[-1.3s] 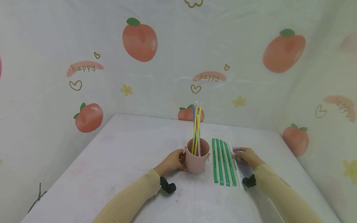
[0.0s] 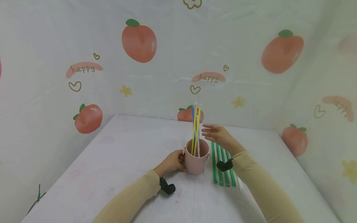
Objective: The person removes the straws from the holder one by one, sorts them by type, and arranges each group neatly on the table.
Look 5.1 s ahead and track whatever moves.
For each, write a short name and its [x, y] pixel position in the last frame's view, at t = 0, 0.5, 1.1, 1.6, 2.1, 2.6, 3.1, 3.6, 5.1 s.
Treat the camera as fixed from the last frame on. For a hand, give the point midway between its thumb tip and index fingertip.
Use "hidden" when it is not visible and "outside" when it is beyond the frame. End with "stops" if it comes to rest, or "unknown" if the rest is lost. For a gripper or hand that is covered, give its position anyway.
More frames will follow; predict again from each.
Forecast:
white paper-wrapped straw: [198, 137] [198, 137] [198, 137] [198, 137] [200, 135] [202, 134] [206, 131] [214, 125] [238, 136]
right hand: [203, 130] [198, 134] [197, 136] [197, 135] [199, 132] [202, 129] [206, 125] [215, 118] [242, 124]

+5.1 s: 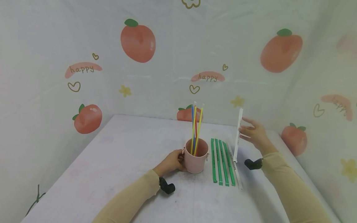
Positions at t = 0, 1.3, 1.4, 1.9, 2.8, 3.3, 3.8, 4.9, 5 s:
white paper-wrapped straw: [238, 135] [240, 159] [240, 160] [239, 163] stops
right hand: [241, 123] [239, 149] [239, 150] [237, 154] stops

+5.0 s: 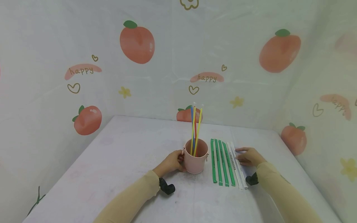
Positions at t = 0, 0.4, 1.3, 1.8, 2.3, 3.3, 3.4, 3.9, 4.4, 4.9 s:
right hand: [237, 156] [237, 156] [236, 148] [222, 134] [208, 128] [197, 133] [196, 133] [196, 135] [196, 134] [198, 130]

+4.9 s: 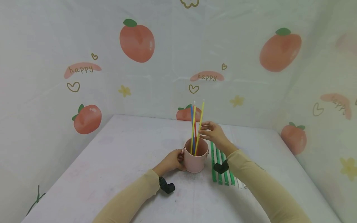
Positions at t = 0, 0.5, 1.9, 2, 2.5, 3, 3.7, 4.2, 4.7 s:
yellow straw: [200, 129] [205, 125] [236, 126] [237, 129] [245, 140] [247, 148] [247, 163] [245, 166] [244, 167]
right hand: [198, 129] [205, 121] [237, 120] [239, 122] [245, 133] [247, 140] [245, 153] [243, 157] [242, 159]

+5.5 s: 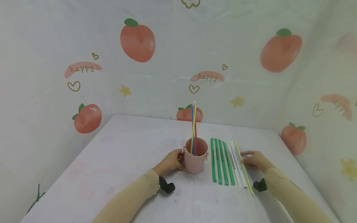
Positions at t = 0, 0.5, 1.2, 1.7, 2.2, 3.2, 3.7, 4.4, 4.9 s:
right hand: [242, 160] [242, 159] [242, 159] [242, 159] [242, 160] [243, 160] [243, 160] [221, 129] [201, 122]

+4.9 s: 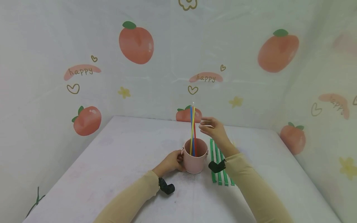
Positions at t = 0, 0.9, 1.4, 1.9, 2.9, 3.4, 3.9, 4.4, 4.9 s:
yellow straw: [192, 131] [192, 131] [193, 131] [193, 131] [200, 129] [209, 127] [226, 121] [240, 124] [245, 135]
right hand: [199, 123] [192, 128] [191, 129] [191, 130] [199, 126] [211, 120] [231, 113] [245, 116] [246, 123]

